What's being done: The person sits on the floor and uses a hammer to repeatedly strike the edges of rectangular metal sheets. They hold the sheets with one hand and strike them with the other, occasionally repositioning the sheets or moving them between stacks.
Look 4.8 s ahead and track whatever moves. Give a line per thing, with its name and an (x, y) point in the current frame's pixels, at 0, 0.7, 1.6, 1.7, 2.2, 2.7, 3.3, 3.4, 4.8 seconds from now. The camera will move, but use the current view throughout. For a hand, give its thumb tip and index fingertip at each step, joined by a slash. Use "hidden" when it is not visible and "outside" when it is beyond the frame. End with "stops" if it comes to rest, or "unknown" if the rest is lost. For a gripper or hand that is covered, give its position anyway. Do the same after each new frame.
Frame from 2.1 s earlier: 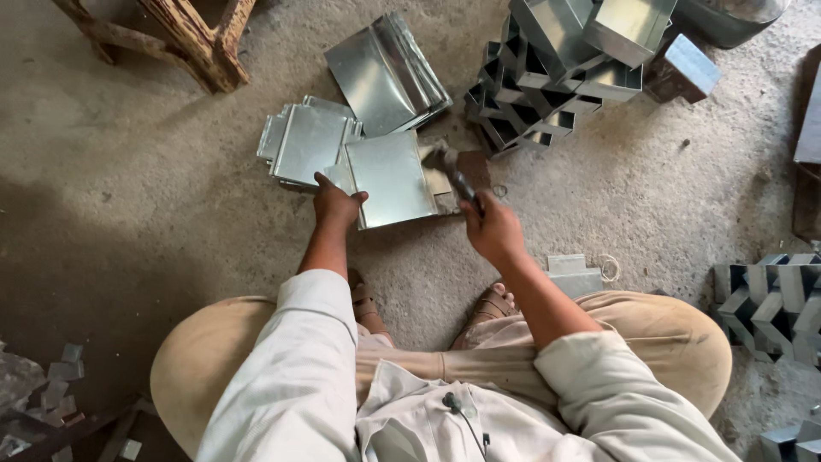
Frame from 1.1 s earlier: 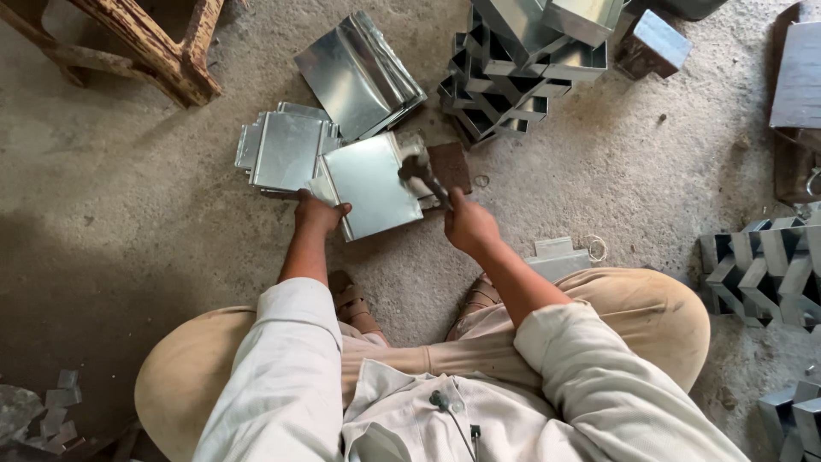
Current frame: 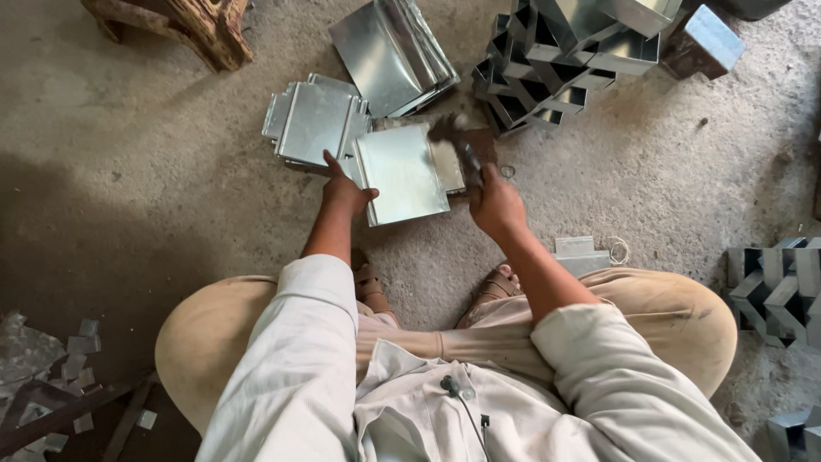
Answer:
hammer: (462, 148) (509, 111) (463, 136) (482, 109) (464, 106) (457, 100) (445, 141) (449, 140) (450, 175)
left hand: (375, 190)/(316, 148) (376, 200)/(325, 154) (376, 202)/(351, 159) (375, 204)/(352, 160) (374, 204)/(351, 159) (372, 203)/(349, 157) (367, 201)/(339, 154) (358, 197)/(321, 151) (377, 160)/(339, 118)
right hand: (476, 185)/(481, 169) (496, 160)/(506, 144) (473, 178)/(480, 161) (481, 158)/(488, 148) (472, 155)/(478, 140) (465, 156)/(471, 140) (466, 182)/(469, 162) (465, 184)/(473, 166) (477, 212)/(477, 192)

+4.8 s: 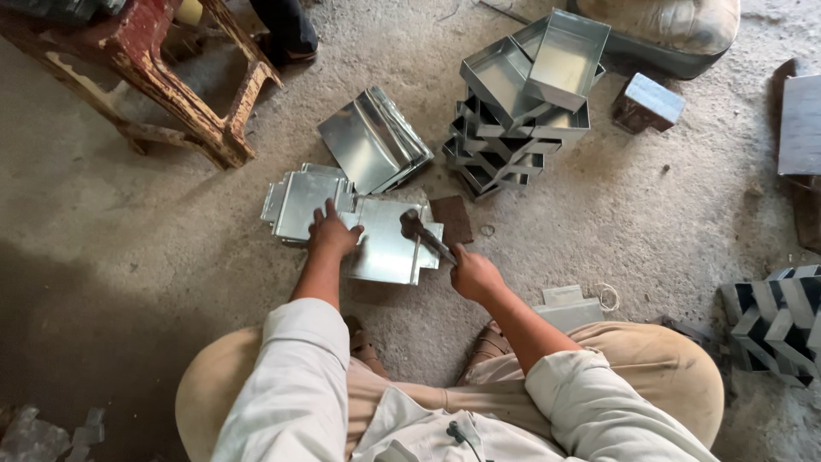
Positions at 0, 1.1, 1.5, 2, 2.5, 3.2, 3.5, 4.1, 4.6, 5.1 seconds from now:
hammer: (427, 237) (518, 165) (420, 194) (424, 196) (422, 207) (447, 137) (426, 210) (428, 184) (428, 192) (427, 205)
left hand: (362, 230)/(326, 198) (365, 259)/(337, 218) (367, 261)/(342, 223) (367, 263)/(341, 226) (367, 261)/(340, 224) (368, 256)/(341, 220) (366, 256)/(339, 220) (367, 259)/(338, 222) (365, 258)/(336, 223) (362, 249)/(338, 216)
right hand: (455, 269)/(453, 250) (476, 202)/(484, 194) (444, 236)/(446, 214) (443, 238)/(446, 219) (440, 239)/(445, 223) (451, 199)/(456, 192) (447, 237)/(452, 221) (444, 227)/(449, 213) (448, 236)/(453, 220) (445, 238)/(451, 221)

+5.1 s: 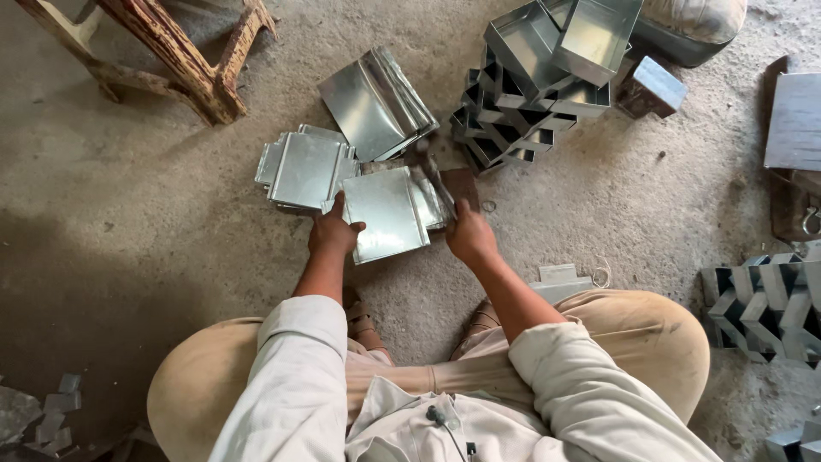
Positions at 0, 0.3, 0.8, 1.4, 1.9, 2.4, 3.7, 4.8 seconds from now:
hammer: (435, 180) (495, 134) (513, 121) (480, 161) (482, 155) (491, 153) (439, 166) (433, 157)
flat metal sheet with end tabs: (385, 214) (386, 210) (384, 212) (383, 212) (384, 209) (384, 209) (376, 205) (373, 200)
right hand: (452, 215)/(459, 198) (470, 187)/(480, 184) (477, 181)/(485, 178) (465, 203)/(472, 196) (467, 200)/(474, 193) (466, 199)/(474, 193) (458, 212)/(464, 200) (455, 211)/(460, 197)

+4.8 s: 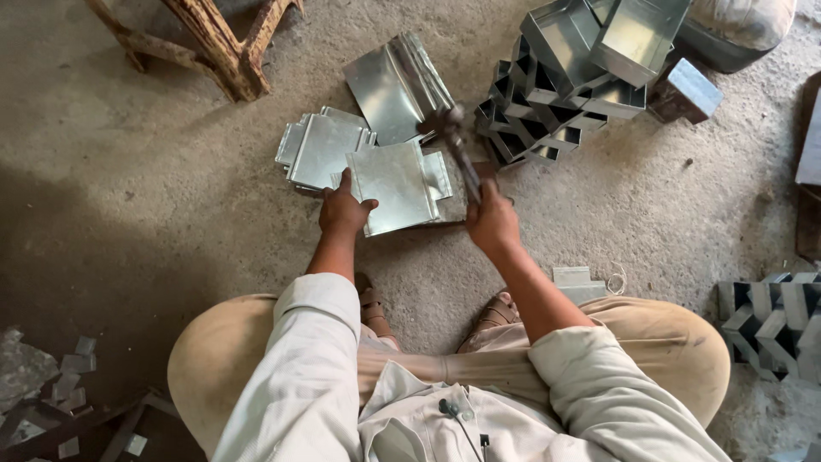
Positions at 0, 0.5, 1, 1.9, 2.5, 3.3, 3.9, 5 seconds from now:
hammer: (458, 149) (461, 152) (474, 158) (510, 125) (518, 138) (452, 176) (470, 144) (475, 151)
right hand: (475, 205)/(481, 191) (476, 207)/(481, 193) (465, 190)/(467, 174) (494, 172)/(497, 170) (490, 176)/(495, 177) (462, 207)/(466, 186) (476, 189)/(483, 174) (476, 200)/(481, 188)

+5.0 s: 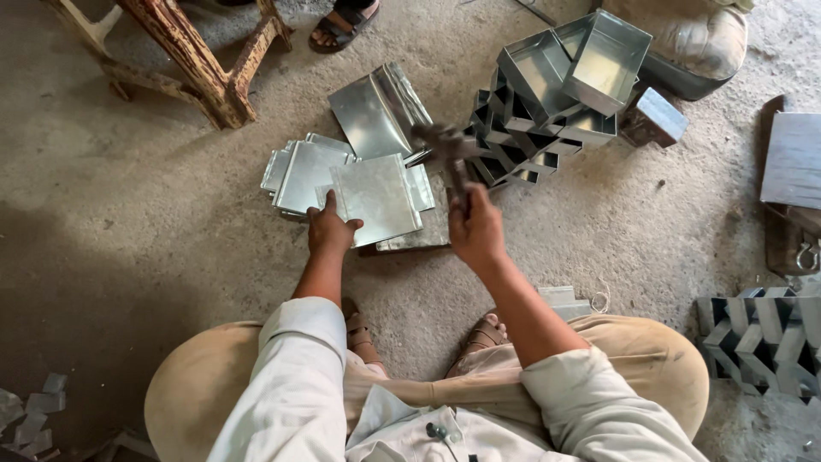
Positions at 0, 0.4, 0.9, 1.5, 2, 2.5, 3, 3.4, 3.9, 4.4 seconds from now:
hammer: (454, 164) (434, 201) (432, 212) (439, 192) (431, 201) (433, 206) (429, 209) (457, 199) (459, 199) (443, 200)
flat metal sheet with end tabs: (377, 199) (374, 202) (374, 201) (370, 190) (369, 192) (368, 194) (366, 189) stops
left hand: (360, 223)/(328, 189) (360, 223)/(328, 192) (360, 222)/(328, 191) (356, 215)/(324, 187) (354, 213)/(323, 187) (353, 213)/(322, 188) stops
right hand: (458, 211)/(462, 200) (451, 230)/(455, 215) (452, 242)/(455, 226) (454, 231)/(459, 217) (450, 235)/(454, 219) (454, 238)/(457, 223) (452, 234)/(457, 219) (454, 230)/(462, 218) (452, 228)/(460, 219) (460, 234)/(463, 220)

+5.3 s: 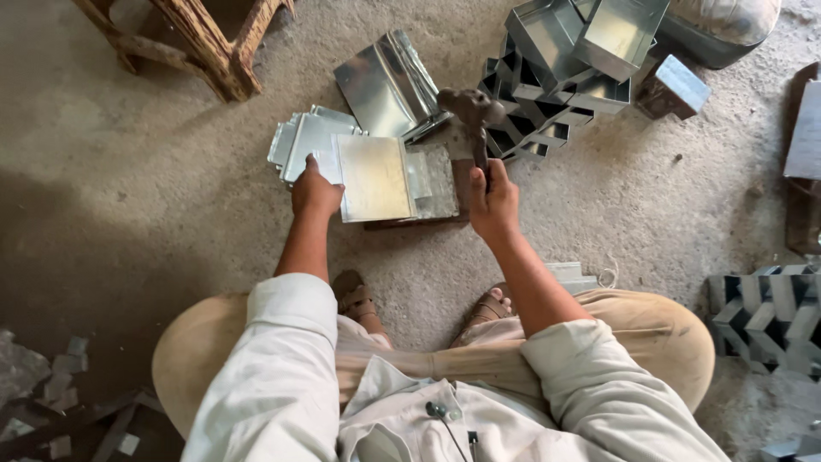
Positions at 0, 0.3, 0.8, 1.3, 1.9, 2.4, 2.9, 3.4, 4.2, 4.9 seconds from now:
hammer: (476, 131) (457, 176) (464, 172) (550, 137) (525, 161) (494, 145) (438, 200) (439, 195) (499, 129) (491, 177)
flat metal sheet with end tabs: (373, 177) (372, 175) (371, 173) (412, 169) (408, 185) (373, 173) (377, 176) (383, 177) (390, 177) (391, 180)
left hand: (343, 187)/(304, 154) (340, 185)/(303, 153) (338, 179)/(313, 164) (351, 178)/(363, 170) (375, 198)/(350, 189) (353, 198)/(334, 194) (363, 202)/(325, 199) (365, 204)/(332, 200) (367, 206)/(343, 163) (367, 209)/(349, 172)
right hand: (472, 173)/(479, 173) (463, 205)/(474, 202) (470, 195)/(481, 198) (526, 152)/(529, 166) (511, 177)/(517, 181) (491, 171)/(497, 158) (453, 212)/(456, 201) (454, 205)/(460, 202) (489, 169)/(491, 166) (469, 192)/(474, 182)

